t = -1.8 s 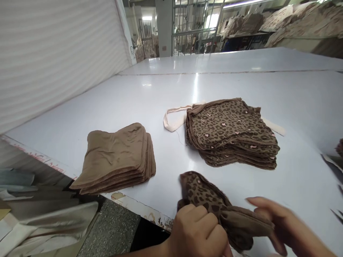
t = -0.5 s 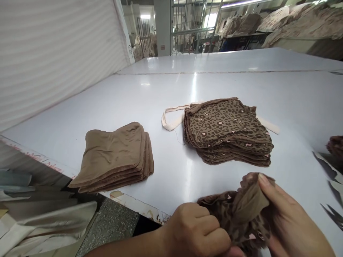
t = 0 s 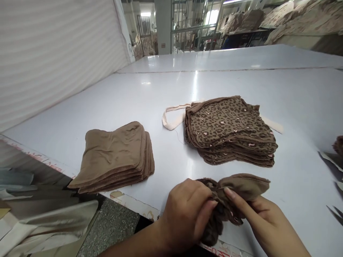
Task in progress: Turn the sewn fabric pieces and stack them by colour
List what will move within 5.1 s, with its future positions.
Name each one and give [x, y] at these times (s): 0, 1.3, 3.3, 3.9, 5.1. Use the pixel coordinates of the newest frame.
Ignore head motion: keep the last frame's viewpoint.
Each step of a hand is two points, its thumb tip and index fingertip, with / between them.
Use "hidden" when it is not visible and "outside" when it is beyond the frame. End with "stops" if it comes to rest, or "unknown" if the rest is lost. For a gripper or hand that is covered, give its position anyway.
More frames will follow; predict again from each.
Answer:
brown and leopard-print sewn fabric piece: [228, 200] [243, 219] [240, 207] [223, 207] [203, 209]
left hand: [211, 204]/[211, 202] [207, 224]/[195, 241] [246, 241]/[216, 226] [231, 244]/[207, 243] [209, 177]/[205, 185]
right hand: [226, 200]/[222, 191] [247, 190]/[256, 214] [235, 194]/[234, 200] [221, 181]/[221, 186] [215, 211]/[209, 207]

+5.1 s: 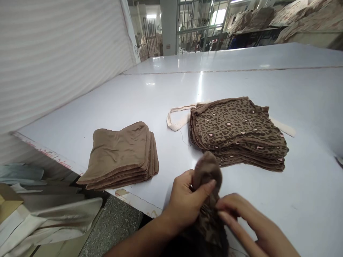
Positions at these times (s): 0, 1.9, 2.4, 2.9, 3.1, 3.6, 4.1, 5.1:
brown and leopard-print sewn fabric piece: [208, 211] [201, 203] [226, 207] [237, 204] [239, 208] [242, 209] [246, 208] [236, 208]
left hand: [215, 178]/[210, 187] [201, 168]/[201, 173] [215, 179]/[221, 193] [245, 255]/[223, 252] outside [227, 197]/[227, 212] [216, 204]/[212, 218] [227, 223]/[220, 205]

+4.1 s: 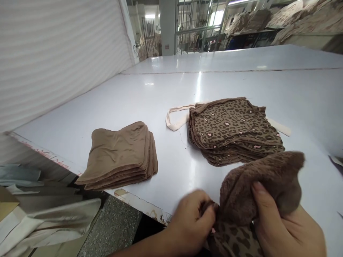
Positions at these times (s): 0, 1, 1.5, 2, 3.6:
brown and leopard-print sewn fabric piece: [244, 206] [234, 206] [247, 217] [252, 217] [277, 211]
left hand: [214, 203]/[211, 216] [226, 221]/[219, 203] unknown
right hand: [251, 186]/[242, 188] [249, 186]/[233, 184] [230, 254]/[230, 215] [267, 201]/[245, 192] [265, 198]/[265, 190]

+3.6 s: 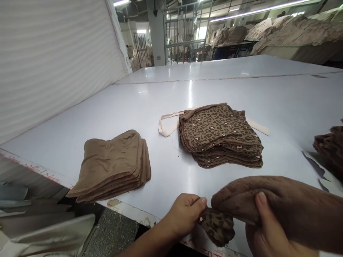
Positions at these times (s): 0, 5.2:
brown and leopard-print sewn fabric piece: [255, 203] [211, 225]
left hand: [209, 198]/[202, 217] [199, 205]/[208, 210]

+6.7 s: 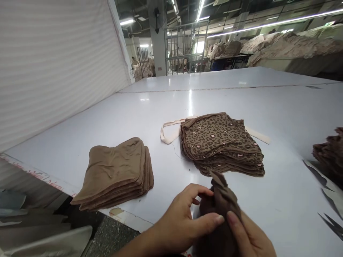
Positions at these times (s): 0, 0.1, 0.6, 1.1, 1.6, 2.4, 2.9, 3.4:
brown and leopard-print sewn fabric piece: [221, 213] [218, 213] [209, 216] [212, 217] [209, 219] [211, 220] [213, 208] [211, 217]
left hand: [219, 218]/[215, 196] [225, 215]/[216, 206] [204, 215]/[207, 213] [203, 219]/[212, 224] [199, 217]/[207, 221] [218, 222]/[208, 210] [208, 214]/[215, 213] [219, 225]/[219, 208]

